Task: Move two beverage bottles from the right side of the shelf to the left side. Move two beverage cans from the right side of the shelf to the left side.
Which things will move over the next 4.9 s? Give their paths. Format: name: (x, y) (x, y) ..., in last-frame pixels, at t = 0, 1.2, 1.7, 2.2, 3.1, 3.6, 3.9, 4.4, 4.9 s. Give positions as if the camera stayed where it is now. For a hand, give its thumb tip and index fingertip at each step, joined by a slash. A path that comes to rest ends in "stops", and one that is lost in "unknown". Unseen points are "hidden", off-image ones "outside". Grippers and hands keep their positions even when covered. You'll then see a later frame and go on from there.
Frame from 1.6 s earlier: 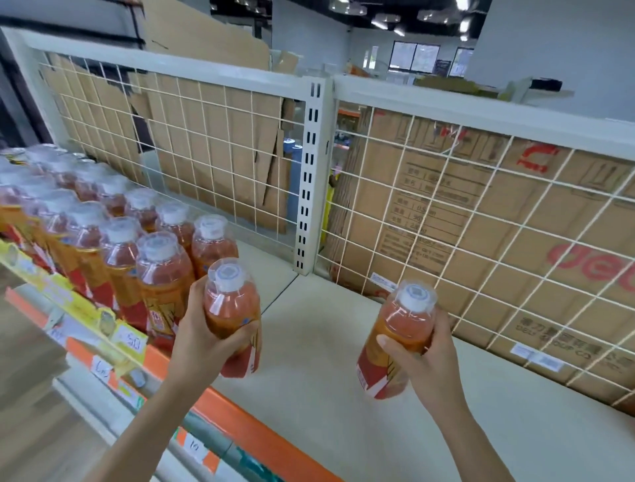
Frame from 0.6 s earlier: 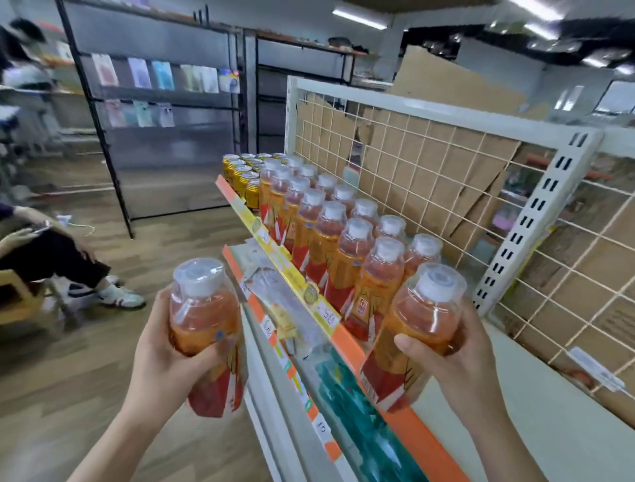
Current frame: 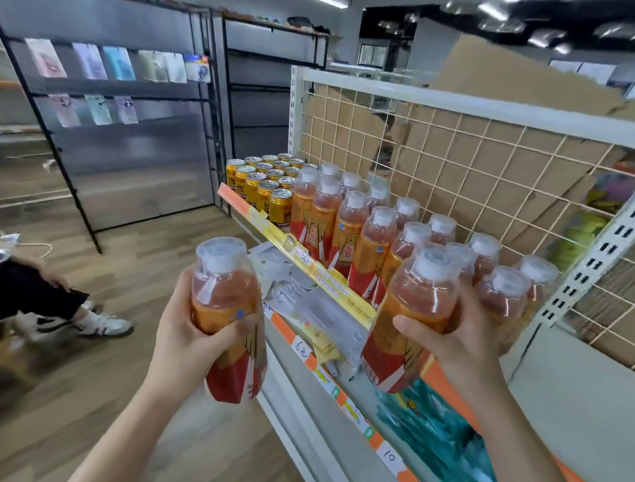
orange drink bottle with white cap: (228, 320) (343, 111) (359, 182) (354, 182) (349, 175) (327, 163) (327, 163) hidden hidden
orange drink bottle with white cap: (411, 320) (389, 132) (373, 182) (367, 184) (368, 181) (370, 181) (370, 181) hidden hidden
left hand: (256, 326)/(233, 275) (353, 104)/(349, 86) (351, 189)/(368, 169) (343, 175)/(357, 179) (350, 161)/(355, 177) (320, 156)/(334, 144) (306, 198)/(328, 193) (397, 320)/(430, 309) outside
right hand: (390, 324)/(422, 263) (383, 127)/(403, 112) (365, 188)/(381, 166) (360, 179)/(371, 184) (363, 172)/(385, 171) (363, 171)/(389, 148) (367, 289)/(405, 269) outside unknown

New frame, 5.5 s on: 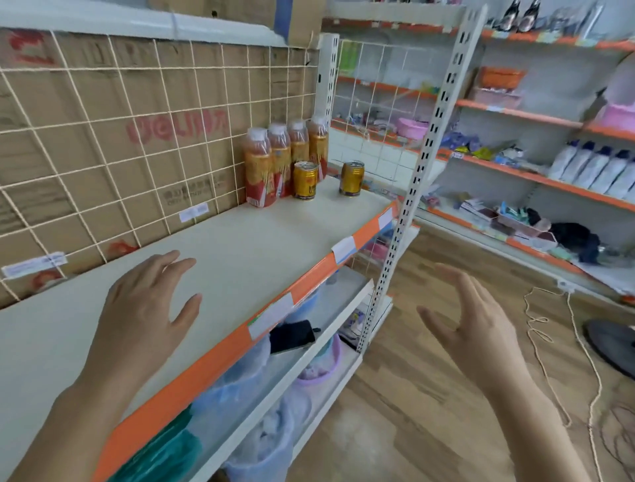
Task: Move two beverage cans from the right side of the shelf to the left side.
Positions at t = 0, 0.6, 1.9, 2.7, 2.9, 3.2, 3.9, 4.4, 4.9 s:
gold beverage can: (305, 180) (305, 180) (313, 194) (290, 274) (283, 342) outside hidden hidden hidden
gold beverage can: (351, 178) (351, 178) (349, 180) (343, 197) (320, 220) (263, 279) outside hidden hidden
left hand: (192, 301)/(188, 268) (267, 230)/(260, 210) (326, 200)/(310, 174) (305, 263)/(288, 247) (304, 320)/(281, 308) outside unknown
right hand: (418, 309)/(434, 272) (392, 218)/(395, 194) (342, 182)/(345, 170) (336, 211)/(334, 184) (318, 239)/(307, 208) (263, 307)/(240, 269) outside unknown

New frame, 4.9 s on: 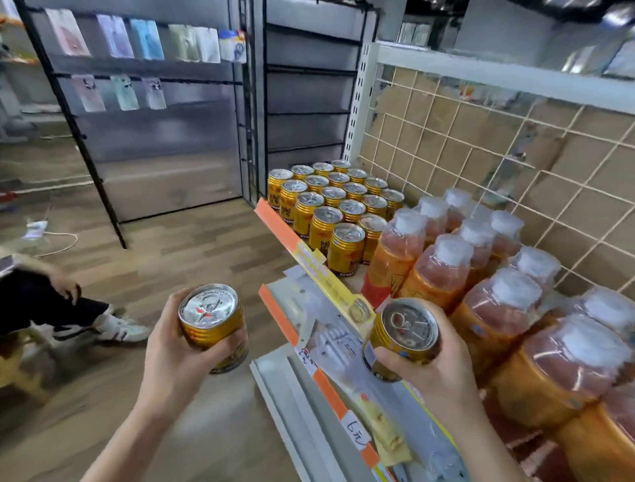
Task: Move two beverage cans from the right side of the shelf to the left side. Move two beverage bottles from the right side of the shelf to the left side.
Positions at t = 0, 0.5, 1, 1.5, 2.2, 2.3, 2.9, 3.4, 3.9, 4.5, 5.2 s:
gold beverage can: (213, 327) (206, 193) (275, 141) (345, 134) (421, 185) (423, 194) (414, 217) (405, 206) (405, 206) hidden hidden
gold beverage can: (401, 339) (310, 217) (355, 168) (403, 190) (396, 224) (396, 224) (395, 222) (395, 222) (395, 222) hidden hidden
left hand: (245, 342)/(218, 294) (220, 206)/(215, 176) (282, 151)/(286, 127) (350, 141)/(361, 125) (423, 192)/(443, 175) (425, 201)/(447, 182) (414, 210)/(435, 217) (378, 176)/(401, 172) (324, 173)/(352, 170) (315, 318)/(369, 327) unknown
right hand: (371, 353)/(391, 305) (285, 221)/(317, 197) (332, 167)/(367, 156) (383, 186)/(418, 178) (394, 205)/(417, 219) (395, 205)/(424, 217) (388, 206)/(421, 210) (378, 196)/(406, 185) (323, 205)/(365, 201) outside unknown

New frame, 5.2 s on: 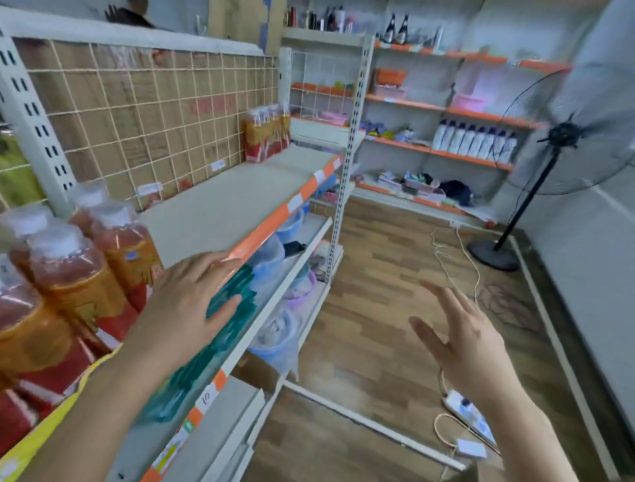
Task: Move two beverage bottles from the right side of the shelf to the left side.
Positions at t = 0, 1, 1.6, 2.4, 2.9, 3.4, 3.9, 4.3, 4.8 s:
orange drink bottle with white cap: (254, 136) (254, 136) (254, 136) (254, 136) (255, 138) (253, 160) (229, 188) (205, 209) (202, 214)
orange drink bottle with white cap: (265, 132) (265, 132) (265, 132) (265, 132) (264, 131) (269, 134) (268, 151) (247, 169) (216, 184)
left hand: (239, 295)/(237, 267) (324, 186)/(309, 183) (286, 154)/(275, 152) (263, 129)/(249, 114) (266, 135)/(244, 124) (263, 159)/(243, 142) (241, 187)/(218, 169) (220, 209)/(196, 186) (215, 211)/(186, 190)
right hand: (411, 323)/(418, 287) (410, 198)/(409, 182) (355, 147)/(354, 136) (276, 118)/(271, 101) (259, 122)/(256, 106) (267, 130)/(262, 119) (264, 144)/(260, 129) (243, 162)/(235, 144) (226, 182)/(197, 162)

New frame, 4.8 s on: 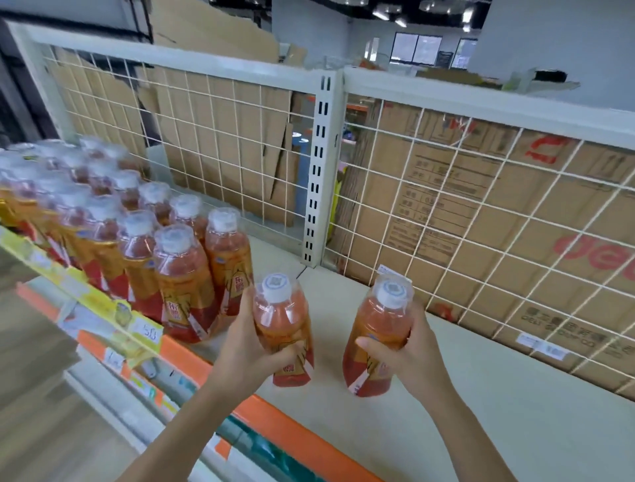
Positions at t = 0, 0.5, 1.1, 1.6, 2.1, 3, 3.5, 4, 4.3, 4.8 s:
orange drink bottle with white cap: (284, 330) (249, 339) outside outside outside (125, 93) (150, 155) (139, 162) (129, 157) (139, 162)
orange drink bottle with white cap: (378, 336) (350, 334) (162, 360) outside outside (160, 116) (176, 173) (179, 184) (169, 181) (172, 181)
left hand: (302, 347)/(279, 290) (281, 358)/(237, 297) outside outside outside (142, 101)/(142, 70) (157, 170)/(183, 148) (147, 176)/(166, 169) (147, 158)/(163, 168) (159, 169)/(166, 169)
right hand: (355, 344)/(382, 289) (329, 348)/(347, 285) (115, 382)/(158, 305) outside outside (142, 113)/(171, 86) (156, 172)/(187, 144) (160, 188)/(178, 174) (148, 176)/(170, 172) (156, 175)/(179, 171)

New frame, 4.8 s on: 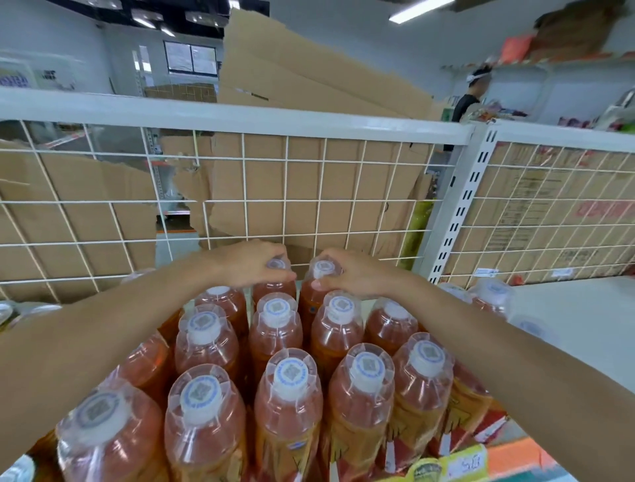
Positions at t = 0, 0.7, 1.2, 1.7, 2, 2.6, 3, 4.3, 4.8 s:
orange drink bottle with white cap: (275, 279) (280, 284) (278, 283) (322, 324) (382, 381) hidden hidden hidden hidden
left hand: (296, 275)/(284, 272) (303, 278)/(290, 276) (294, 288)/(287, 265) (348, 339)/(343, 275) outside/(476, 402) outside outside outside outside
right hand: (309, 285)/(314, 267) (315, 283)/(308, 250) (314, 280)/(308, 248) (492, 349)/(491, 288) outside outside outside outside outside

